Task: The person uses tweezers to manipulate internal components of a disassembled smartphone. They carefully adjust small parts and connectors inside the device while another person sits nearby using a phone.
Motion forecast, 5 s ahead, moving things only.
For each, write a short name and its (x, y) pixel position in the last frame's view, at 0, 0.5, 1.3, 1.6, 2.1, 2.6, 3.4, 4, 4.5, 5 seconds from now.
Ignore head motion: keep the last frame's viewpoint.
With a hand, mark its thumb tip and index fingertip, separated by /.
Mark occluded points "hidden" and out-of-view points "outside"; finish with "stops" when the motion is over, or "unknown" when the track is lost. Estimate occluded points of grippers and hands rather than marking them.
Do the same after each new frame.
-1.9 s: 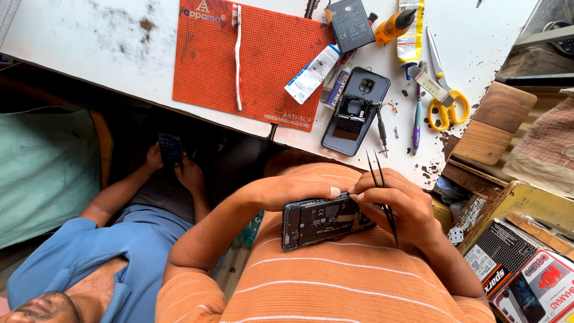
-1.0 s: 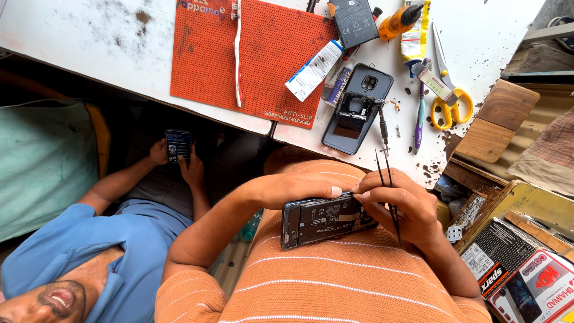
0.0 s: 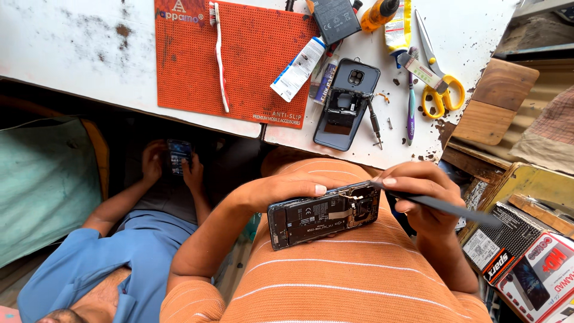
disassembled black smartphone: (324, 215) (322, 216) (322, 219) (322, 218) (325, 220) (325, 216) (357, 157) (363, 155) (364, 159) (362, 161)
black tweezers: (439, 205) (423, 209) (418, 212) (414, 217) (426, 195) (409, 167) (416, 152) (422, 156) stops
small copper and white flex cable: (350, 197) (350, 199) (351, 201) (349, 200) (351, 204) (354, 202) hidden hidden (349, 151) (352, 155)
left hand: (323, 189)/(348, 191) (321, 190)/(344, 188) (324, 195)/(349, 192) (323, 194)/(347, 193) (322, 198)/(348, 196) (325, 195)/(355, 189) (321, 132)/(334, 125) (337, 134)/(340, 131) (338, 135)/(341, 133) (338, 139)/(339, 137)
right hand: (397, 210)/(388, 182) (378, 208)/(384, 191) (370, 206)/(376, 192) (367, 206)/(373, 193) (386, 199)/(387, 187) (390, 175)/(386, 166) (384, 151)/(396, 129) (388, 152)/(403, 131) (389, 155)/(404, 134) (388, 156)/(401, 136)

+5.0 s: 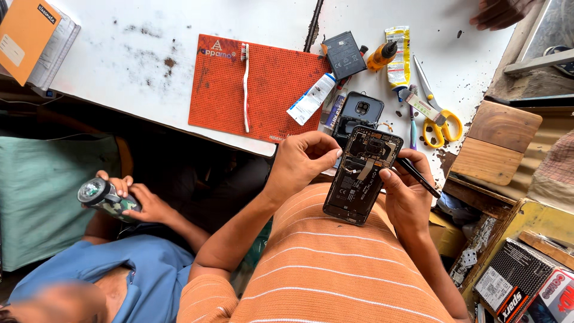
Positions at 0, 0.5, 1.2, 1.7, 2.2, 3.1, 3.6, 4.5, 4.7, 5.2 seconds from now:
disassembled black smartphone: (362, 175) (362, 175) (360, 176) (360, 175) (353, 178) (352, 187) (349, 187) (348, 190) (350, 190) (357, 184)
black tweezers: (415, 176) (415, 174) (413, 176) (415, 175) (418, 185) (377, 183) (373, 181) (374, 181) (377, 181) (413, 168)
left hand: (340, 152)/(341, 151) (341, 154)/(338, 154) (335, 165)/(337, 155) (336, 164)/(334, 158) (342, 175)/(346, 147) (350, 182)/(357, 158) (350, 181)/(356, 159) (352, 179)/(357, 164) (351, 175)/(355, 165) (344, 172)/(350, 163)
right hand: (386, 172)/(398, 155) (387, 172)/(398, 154) (385, 174)/(396, 156) (385, 172)/(397, 155) (389, 174)/(405, 161) (360, 180)/(365, 176) (358, 181)/(363, 176) (369, 184)/(363, 176) (367, 185)/(368, 178) (389, 177)/(413, 160)

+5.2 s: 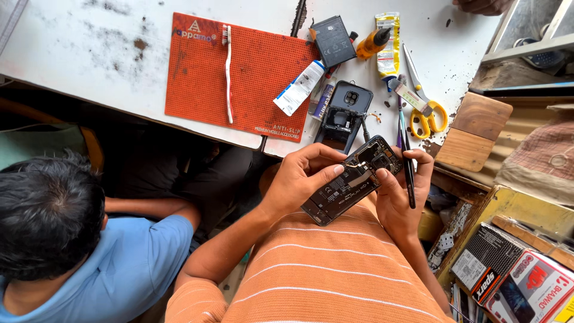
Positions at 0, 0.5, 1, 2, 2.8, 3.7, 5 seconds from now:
disassembled black smartphone: (352, 180) (350, 181) (350, 182) (348, 183) (353, 190) (359, 189) (360, 191)
black tweezers: (407, 163) (408, 166) (405, 166) (405, 167) (387, 186) (419, 164) (423, 168)
small copper and white flex cable: (353, 165) (352, 169) (346, 169) (338, 162) (347, 166) (350, 161) (360, 163)
left hand: (340, 169)/(345, 159) (337, 164)/(339, 160) (330, 170)/(331, 166) (331, 165)/(333, 163) (346, 171)/(346, 169) (349, 166)/(349, 167) (361, 163)/(359, 153)
right hand: (383, 172)/(407, 155) (381, 174)/(407, 156) (380, 173)/(405, 156) (379, 174)/(404, 157) (365, 184)/(376, 181) (391, 170)/(414, 153) (396, 173)/(419, 157)

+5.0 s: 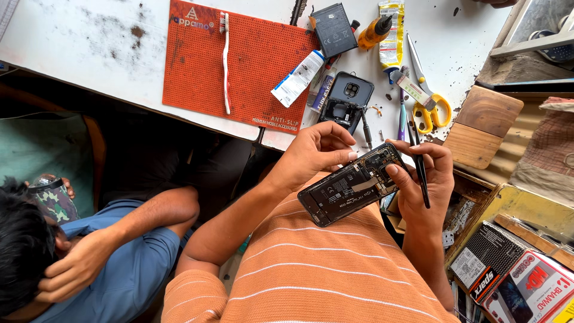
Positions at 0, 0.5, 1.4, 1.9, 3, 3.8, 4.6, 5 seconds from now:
disassembled black smartphone: (352, 185) (353, 184) (356, 187) (388, 190) (432, 210) (437, 201) (397, 173) (355, 181)
black tweezers: (419, 162) (418, 162) (419, 166) (456, 178) (498, 212) (502, 200) (457, 165) (412, 162)
small copper and white flex cable: (353, 156) (350, 151) (327, 144) hidden (251, 83) (263, 77) stops
small orange flex cable: (377, 109) (377, 109) (377, 109) (377, 109) (377, 109) (377, 109) (397, 132) (354, 166)
left hand: (353, 155)/(352, 145) (348, 149)/(340, 137) (327, 169)/(329, 169) (271, 95)/(267, 91) (251, 76)/(248, 72) (373, 104)/(374, 103) (393, 148)/(395, 143) (351, 172)/(352, 168)
right hand: (390, 167)/(415, 151) (391, 165)/(416, 150) (394, 168)/(416, 151) (433, 177)/(455, 167) (475, 206)/(500, 205) (480, 197)/(505, 194) (437, 163)/(457, 153) (393, 167)/(406, 149)

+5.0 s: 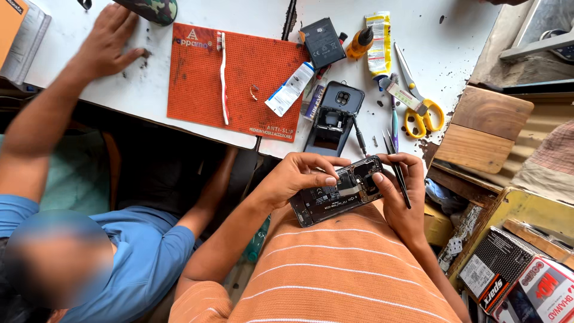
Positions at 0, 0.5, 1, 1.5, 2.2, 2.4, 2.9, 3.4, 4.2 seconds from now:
disassembled black smartphone: (338, 191) (330, 188) (325, 195) (313, 191) (269, 166) (269, 175) (291, 189) stops
black tweezers: (397, 170) (382, 160) (385, 178) (376, 174) (335, 159) (351, 154) (341, 164) (336, 164) (324, 155)
small orange flex cable: (339, 176) (325, 172) (333, 167) hidden hidden hidden (323, 168) (322, 171) (315, 169)
left hand: (332, 182)/(334, 178) (316, 176)/(319, 170) (319, 170)/(322, 165) (304, 194)/(316, 175) (263, 172)/(263, 157) (264, 180)/(267, 162) (287, 199)/(300, 179) (292, 201)/(300, 182) (292, 201)/(300, 173)
right hand: (378, 176)/(391, 157) (355, 168)/(375, 147) (357, 186)/(379, 166) (353, 188)/(369, 169) (324, 151)/(326, 145) (340, 146)/(348, 137) (315, 171)/(321, 164) (312, 175)/(318, 165) (311, 168)/(310, 158)

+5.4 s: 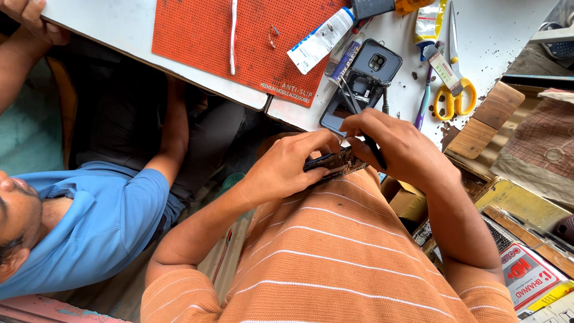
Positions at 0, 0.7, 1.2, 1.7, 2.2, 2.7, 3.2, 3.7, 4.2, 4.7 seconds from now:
disassembled black smartphone: (326, 167) (325, 172) (325, 170) (328, 169) (329, 169) (329, 170) (334, 166) stops
black tweezers: (363, 124) (358, 130) (365, 125) (372, 121) (368, 128) (362, 128) (380, 124) (388, 133) (385, 135) (374, 139)
left hand: (328, 170)/(334, 145) (332, 167)/(337, 142) (333, 163)/(340, 142) (334, 156)/(339, 143) (332, 156)/(335, 146) (338, 165)/(338, 146) (334, 159)/(336, 151) (336, 158)/(338, 149) (336, 166)/(338, 155) (336, 167)/(335, 161)
right hand: (351, 146)/(348, 128) (352, 150)/(348, 136) (354, 151)/(354, 135) (357, 150)/(361, 129) (354, 152)/(354, 136) (346, 149)/(348, 136) (357, 143)/(361, 126) (365, 152)/(376, 138) (360, 146)/(367, 138) (359, 149)/(360, 139)

